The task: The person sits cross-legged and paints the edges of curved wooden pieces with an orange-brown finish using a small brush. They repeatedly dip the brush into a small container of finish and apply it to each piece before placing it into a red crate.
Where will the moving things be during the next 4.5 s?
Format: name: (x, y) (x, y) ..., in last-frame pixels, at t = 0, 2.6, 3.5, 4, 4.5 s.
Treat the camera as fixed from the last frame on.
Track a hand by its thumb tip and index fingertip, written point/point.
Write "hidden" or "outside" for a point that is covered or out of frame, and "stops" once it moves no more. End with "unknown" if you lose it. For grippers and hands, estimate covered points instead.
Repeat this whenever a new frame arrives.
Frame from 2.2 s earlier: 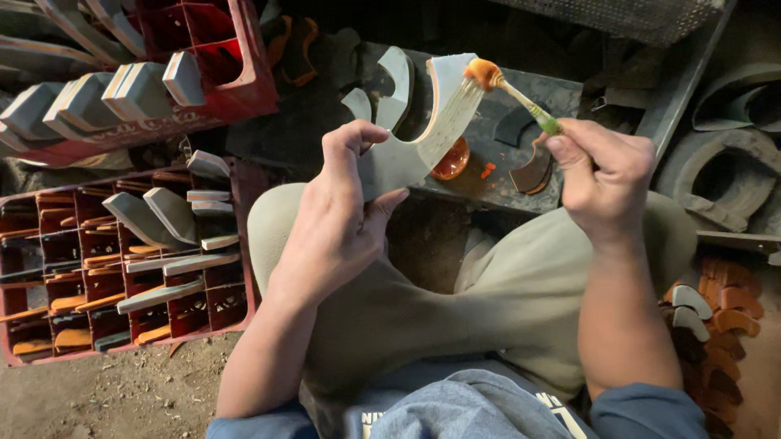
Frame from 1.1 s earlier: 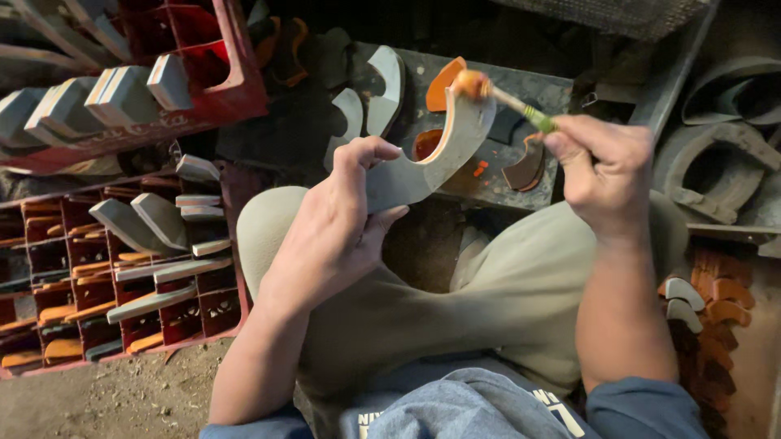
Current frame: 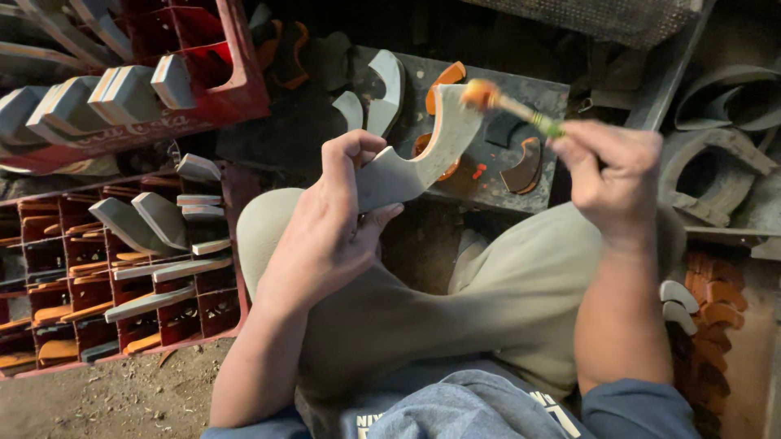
green-handled toothbrush: (525, 113) hidden (559, 119) (558, 116) (575, 90)
curved gray layered piece: (433, 159) (193, 297) stops
left hand: (396, 209)/(372, 142) (203, 282)/(160, 287) (360, 137)/(353, 118) unknown

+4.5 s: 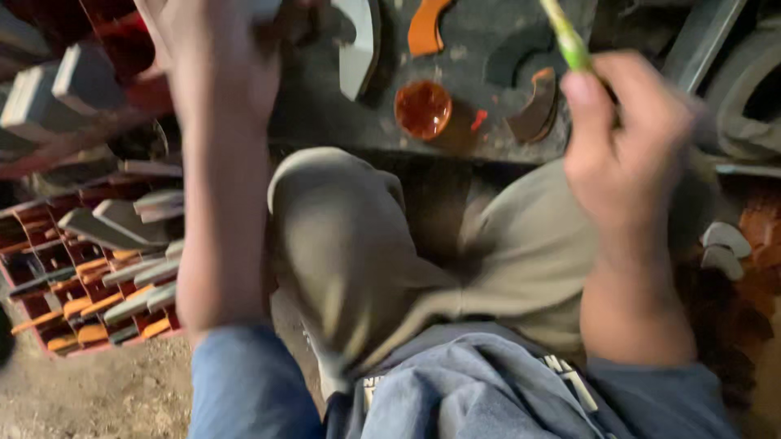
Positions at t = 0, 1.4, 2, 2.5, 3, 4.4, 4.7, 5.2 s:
green-handled toothbrush: (563, 27) (447, 112) (453, 120) (459, 118) (452, 124) (522, 131) (506, 116) (401, 172)
curved gray layered piece: hidden (271, 211) (268, 195) (256, 195) (264, 206) (263, 202) (277, 179) (291, 153)
right hand: (566, 88)/(568, 98) (471, 114)/(468, 109) (482, 147)/(481, 149) (489, 155)/(489, 159) (477, 152)/(477, 152) (546, 180)/(545, 165) (535, 189)/(533, 170) (448, 194)/(443, 181)

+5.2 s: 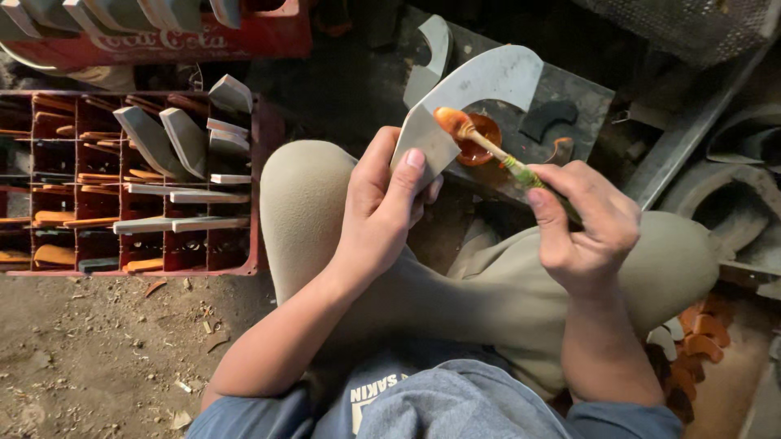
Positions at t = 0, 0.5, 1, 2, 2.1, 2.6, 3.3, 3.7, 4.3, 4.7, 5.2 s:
green-handled toothbrush: (503, 157) (498, 136) (523, 112) (481, 110) (516, 90) (528, 86) (513, 76) (510, 81) (485, 103) (495, 102) (509, 72)
curved gray layered piece: (449, 104) (449, 85) (441, 90) (436, 80) (432, 73) (435, 70) (432, 71) (424, 62) (427, 66) (425, 65) (429, 57)
left hand: (419, 152)/(432, 154) (418, 135)/(433, 137) (418, 139)/(430, 140) (413, 137)/(421, 138) (411, 136)/(420, 133) (415, 136)/(419, 136) (415, 139)/(416, 135) (408, 135)/(410, 133) stops
right hand: (537, 184)/(540, 171) (535, 164)/(536, 152) (540, 156)/(542, 150) (505, 157)/(509, 148) (522, 144)/(524, 139) (526, 140)/(527, 135) (506, 129)/(506, 131) (500, 133)/(499, 134) (495, 151)/(496, 146) (504, 148)/(506, 143) (502, 124)/(506, 123)

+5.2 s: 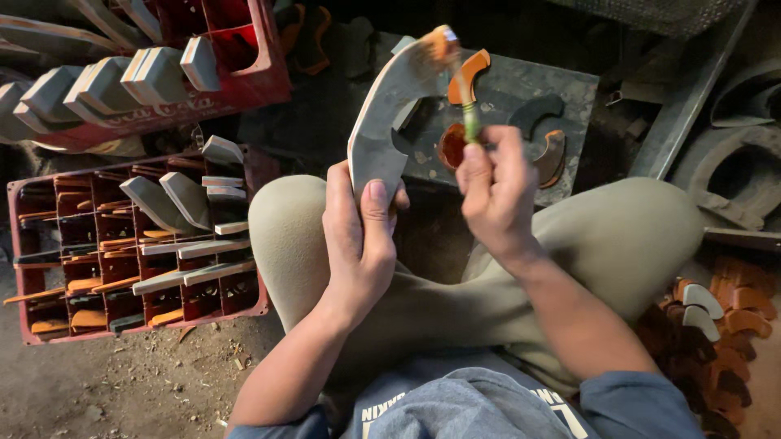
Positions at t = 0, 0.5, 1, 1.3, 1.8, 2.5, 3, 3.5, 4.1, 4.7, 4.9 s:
green-handled toothbrush: (467, 100) (500, 86) (561, 61) (540, 96) (486, 120) (465, 128) (504, 104) (495, 133) (556, 86) (534, 133) (577, 86)
curved gray layered piece: (383, 107) (374, 106) (361, 103) (417, 57) (443, 82) (424, 83) (432, 84) (437, 110) (454, 120) (462, 135) (472, 134)
left hand: (377, 180)/(382, 177) (370, 182)/(375, 177) (338, 168)/(358, 160) (379, 119)/(353, 75) (401, 141)/(382, 103) (390, 140)/(368, 107) (393, 144)/(369, 112) (388, 161)/(369, 122) (398, 171)/(380, 134) (401, 183)/(385, 144) (401, 185)/(387, 148)
right hand: (470, 148)/(474, 147) (496, 132)/(498, 130) (549, 114)/(558, 110) (539, 147)/(543, 141) (501, 163)/(497, 153) (488, 168)/(478, 157) (508, 155)/(496, 145) (532, 161)/(517, 152) (581, 130)/(568, 128) (588, 147)/(568, 133) (606, 126)/(594, 116)

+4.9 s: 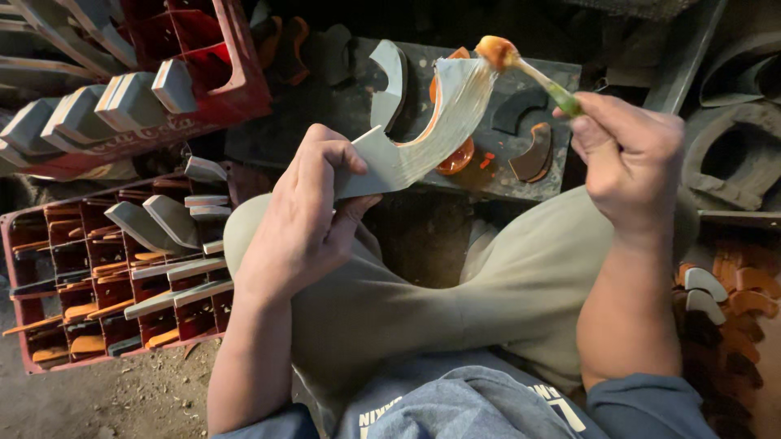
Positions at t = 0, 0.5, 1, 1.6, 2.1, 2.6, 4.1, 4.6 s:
green-handled toothbrush: (544, 83) (550, 89) (524, 109) (560, 79) (516, 122) (529, 98) hidden (300, 213)
curved gray layered piece: (438, 140) (441, 152) (440, 146) (436, 144) (426, 133) (430, 138) (150, 344) (162, 311)
left hand: (373, 196)/(352, 161) (382, 205)/(362, 170) (379, 202)/(357, 170) (377, 199)/(352, 166) (371, 191)/(343, 157) (373, 192)/(349, 162) (126, 377)/(102, 366) (155, 329)/(96, 327)
right hand: (577, 121)/(564, 111) (578, 125)/(561, 120) (568, 131)/(551, 129) (584, 121)/(569, 118) (560, 142)/(549, 126) (571, 124)/(559, 110) (449, 185)/(429, 172) (355, 215)/(331, 209)

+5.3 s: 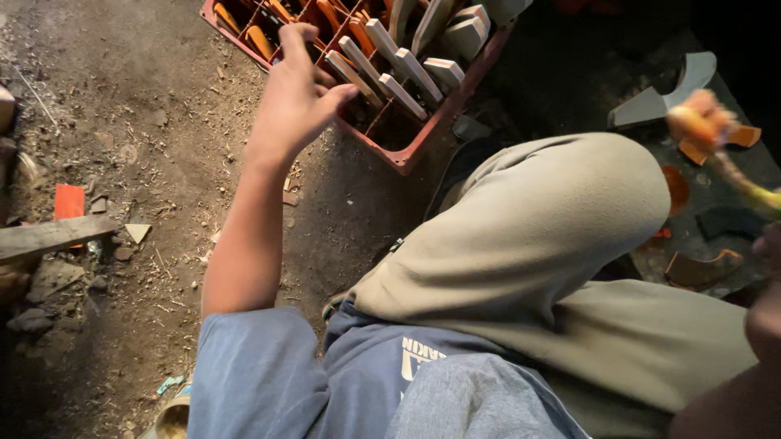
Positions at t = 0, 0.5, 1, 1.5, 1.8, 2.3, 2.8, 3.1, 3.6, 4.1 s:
green-handled toothbrush: (747, 185) outside outside outside outside outside (664, 204) (656, 201) (678, 207) (713, 224)
curved gray layered piece: (675, 95) (675, 95) (685, 90) (707, 84) (724, 78) (768, 65) (691, 140) (685, 134) (684, 137) (680, 139)
left hand: (351, 87)/(311, 35) (604, 110)/(604, 84) (690, 126)/(724, 85) unknown
right hand: (762, 234)/(752, 213) outside outside outside outside outside (670, 242)/(667, 239) (657, 236)/(657, 234) (682, 234)/(692, 237) (732, 261)/(735, 257)

